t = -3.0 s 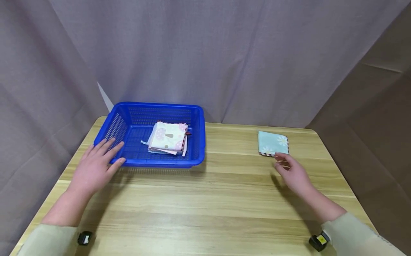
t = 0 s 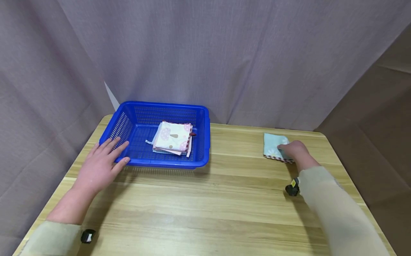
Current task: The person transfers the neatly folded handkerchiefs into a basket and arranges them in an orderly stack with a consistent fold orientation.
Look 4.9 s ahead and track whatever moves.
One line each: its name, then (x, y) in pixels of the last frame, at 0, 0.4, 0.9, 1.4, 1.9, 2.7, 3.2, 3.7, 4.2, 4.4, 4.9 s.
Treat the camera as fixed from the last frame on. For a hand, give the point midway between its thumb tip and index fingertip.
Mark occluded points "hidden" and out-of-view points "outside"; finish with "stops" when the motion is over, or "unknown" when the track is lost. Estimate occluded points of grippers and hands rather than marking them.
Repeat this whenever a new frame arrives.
light blue floral handkerchief: (278, 147) (277, 147) (278, 146) (276, 144) (276, 144) (275, 147) (270, 149) (265, 150) (260, 150) (257, 149) (249, 145)
right hand: (290, 147) (292, 147) (288, 147) (290, 142) (291, 141) (289, 145) (283, 146) (278, 146) (274, 146) (270, 145) (263, 141)

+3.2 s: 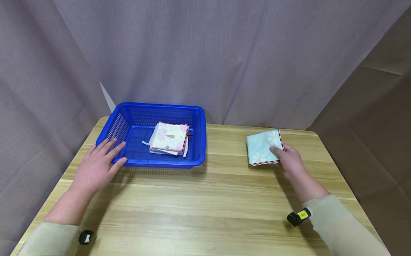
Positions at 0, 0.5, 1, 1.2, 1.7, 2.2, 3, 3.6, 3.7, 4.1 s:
light blue floral handkerchief: (265, 148) (260, 149) (255, 148) (251, 148) (244, 144) (235, 140) (218, 135) (204, 133) (202, 133) (192, 130)
right hand: (277, 144) (272, 145) (268, 145) (265, 144) (257, 140) (248, 136) (232, 130) (219, 127) (218, 127) (207, 125)

